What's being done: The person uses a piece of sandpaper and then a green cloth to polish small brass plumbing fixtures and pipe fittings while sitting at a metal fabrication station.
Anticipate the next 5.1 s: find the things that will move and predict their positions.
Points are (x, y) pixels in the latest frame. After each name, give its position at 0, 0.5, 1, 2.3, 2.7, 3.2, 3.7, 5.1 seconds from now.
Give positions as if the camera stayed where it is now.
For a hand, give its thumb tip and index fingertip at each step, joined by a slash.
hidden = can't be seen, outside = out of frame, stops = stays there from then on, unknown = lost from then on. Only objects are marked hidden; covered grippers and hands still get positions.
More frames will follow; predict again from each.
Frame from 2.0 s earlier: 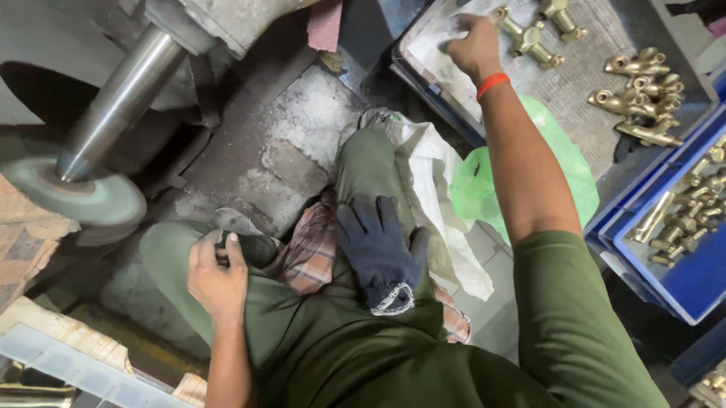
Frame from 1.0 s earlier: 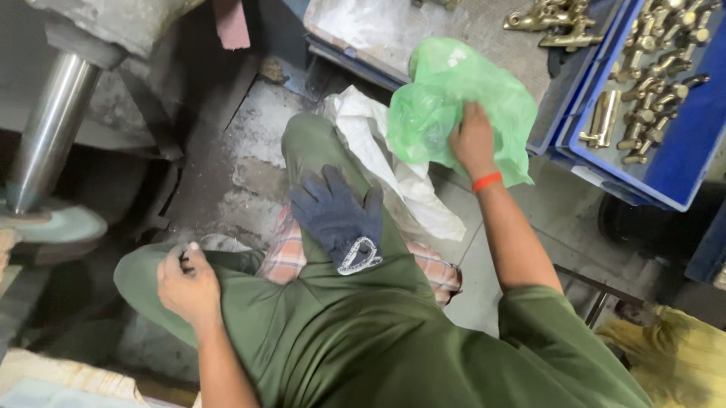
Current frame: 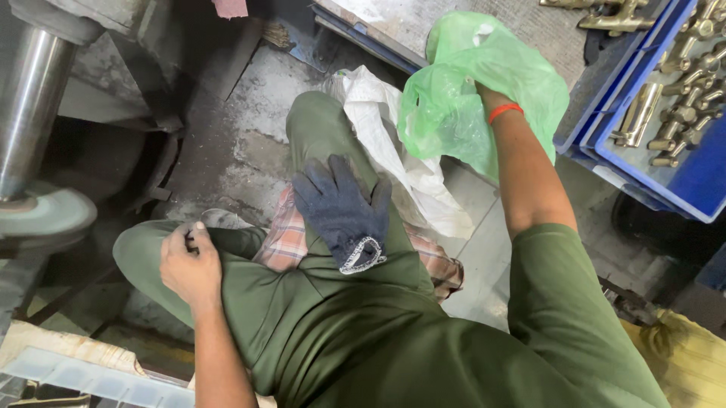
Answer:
left hand: (200, 227)/(196, 228) (201, 227)/(195, 228) (198, 226)/(195, 227) (202, 232)/(200, 236) (201, 235)/(198, 237) (192, 229)/(199, 216) (247, 239)/(177, 180) (245, 244)/(244, 226)
right hand: (473, 57)/(483, 44) (475, 63)/(481, 57) (502, 68)/(498, 60) outside (385, 0)/outside outside (234, 164)/(218, 137) (356, 123)/(373, 111)

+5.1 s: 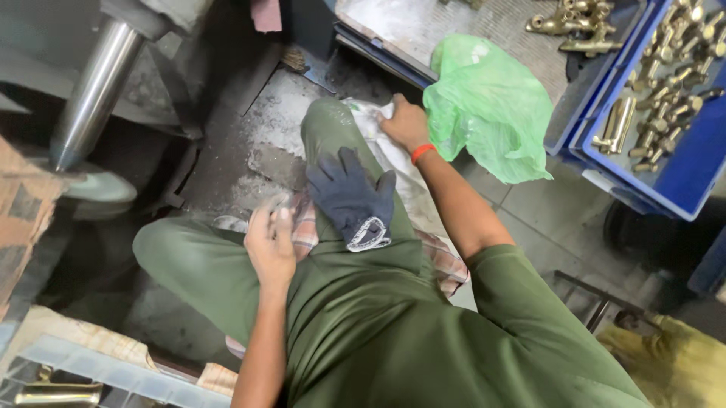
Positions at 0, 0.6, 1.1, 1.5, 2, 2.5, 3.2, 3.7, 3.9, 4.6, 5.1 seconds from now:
green plastic bag: (488, 104) (482, 94) (567, 57) (544, 39) (507, 25) (517, 65) (554, 71) (596, 75) (550, 45) (454, 103) (451, 104)
left hand: (285, 206)/(282, 192) (446, 92)/(429, 66) outside outside (491, 41)/(490, 23) (546, 71)/(552, 55) (545, 65)/(548, 52) (612, 64)/(626, 31) (579, 16)/(572, 14) (452, 119)/(452, 104) (438, 119)/(437, 113)
right hand: (379, 113)/(394, 103) (510, 147)/(549, 125) (618, 31)/(616, 24) (587, 6)/outside (537, 51)/(549, 14) (457, 88)/(479, 66) (466, 117)/(478, 89) (518, 100)/(514, 81) (538, 99)/(508, 103) (469, 111)/(468, 93) (476, 133)/(471, 123)

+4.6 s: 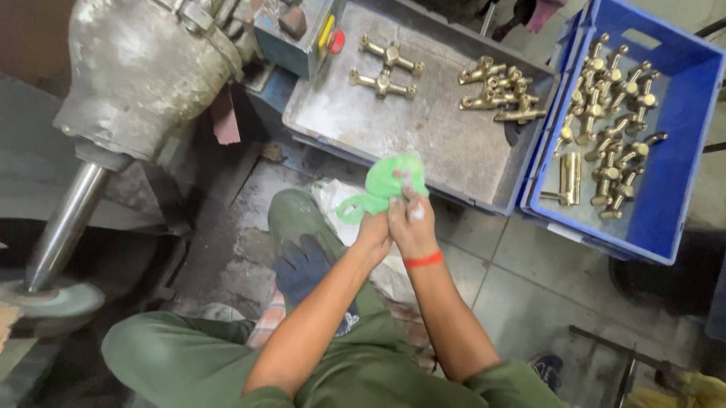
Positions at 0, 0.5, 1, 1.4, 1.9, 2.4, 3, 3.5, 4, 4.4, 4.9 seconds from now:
green plastic bag: (388, 185) (387, 184) (383, 202) (396, 217) (404, 225) (399, 241) (400, 236) (393, 242) (390, 247) (376, 259) (389, 241)
left hand: (393, 195)/(393, 180) (379, 198)/(379, 191) (394, 207)/(394, 194) (401, 232)/(415, 195) (395, 229)/(410, 202) (397, 246)/(403, 223) (397, 250)/(402, 230) (383, 285)/(403, 245) (387, 261)/(393, 229) (375, 251)/(389, 233) (412, 258)/(398, 234)
right hand: (399, 193)/(395, 177) (414, 207)/(409, 198) (405, 206)/(403, 195) (415, 245)/(410, 225) (429, 245)/(416, 218) (423, 263)/(417, 241) (418, 239)/(431, 227) (414, 239)/(440, 233) (424, 241)/(425, 228) (402, 241)/(401, 219) (418, 220)/(418, 217)

